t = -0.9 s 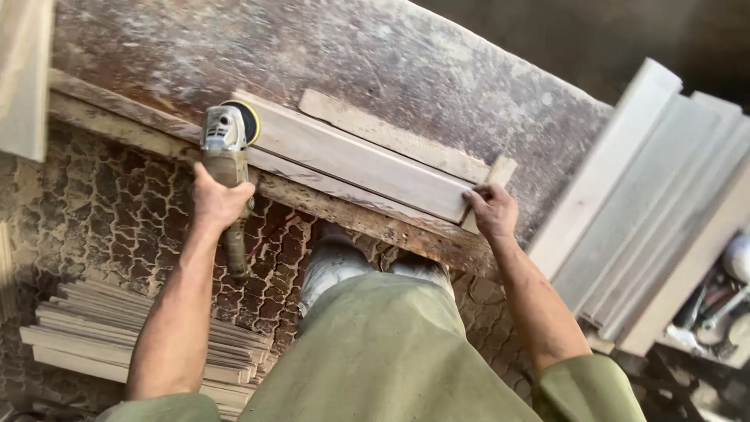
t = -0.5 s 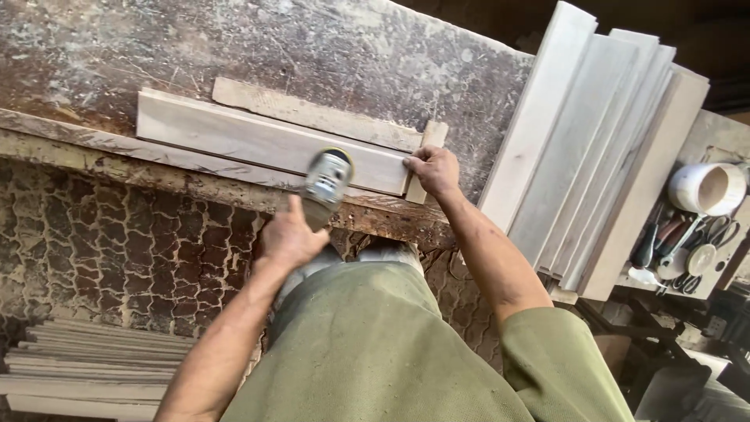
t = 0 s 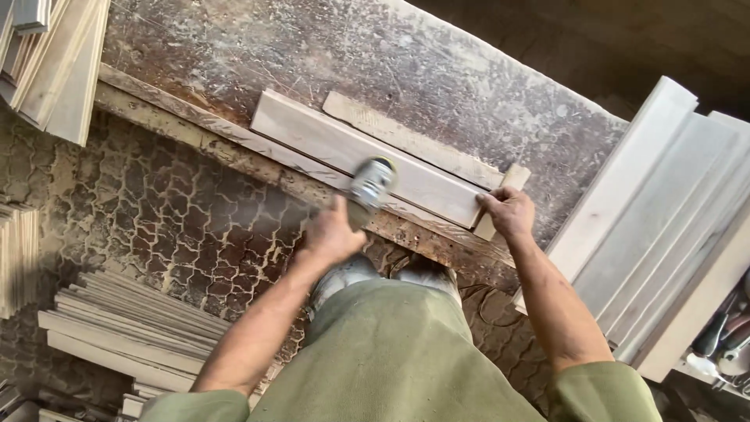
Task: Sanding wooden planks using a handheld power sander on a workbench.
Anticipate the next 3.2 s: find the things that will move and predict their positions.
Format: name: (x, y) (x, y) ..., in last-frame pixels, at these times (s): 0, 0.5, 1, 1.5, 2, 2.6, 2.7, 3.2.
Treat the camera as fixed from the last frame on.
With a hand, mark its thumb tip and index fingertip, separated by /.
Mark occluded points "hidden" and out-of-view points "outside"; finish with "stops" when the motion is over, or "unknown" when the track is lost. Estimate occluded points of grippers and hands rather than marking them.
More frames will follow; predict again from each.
handheld power sander with yellow disc: (366, 199) (273, 168) (432, 232) (250, 160) (326, 192) (379, 202) (331, 190) (227, 279)
pale wooden plank: (367, 158) (358, 156) (358, 146) (366, 157) (356, 147) (383, 156) (394, 167) (386, 190)
left hand: (359, 235)/(341, 207) (283, 200)/(260, 176) (412, 261)/(405, 226) (268, 195)/(241, 170) (335, 229)/(307, 202) (372, 242)/(357, 216) (336, 228)/(318, 206) (242, 293)/(236, 288)
right hand: (479, 203)/(486, 202) (473, 198)/(481, 200) (468, 191)/(476, 191) (475, 197)/(482, 198) (474, 193)/(480, 194) (488, 188)/(495, 182) (463, 181)/(470, 171) (347, 160)/(362, 150)

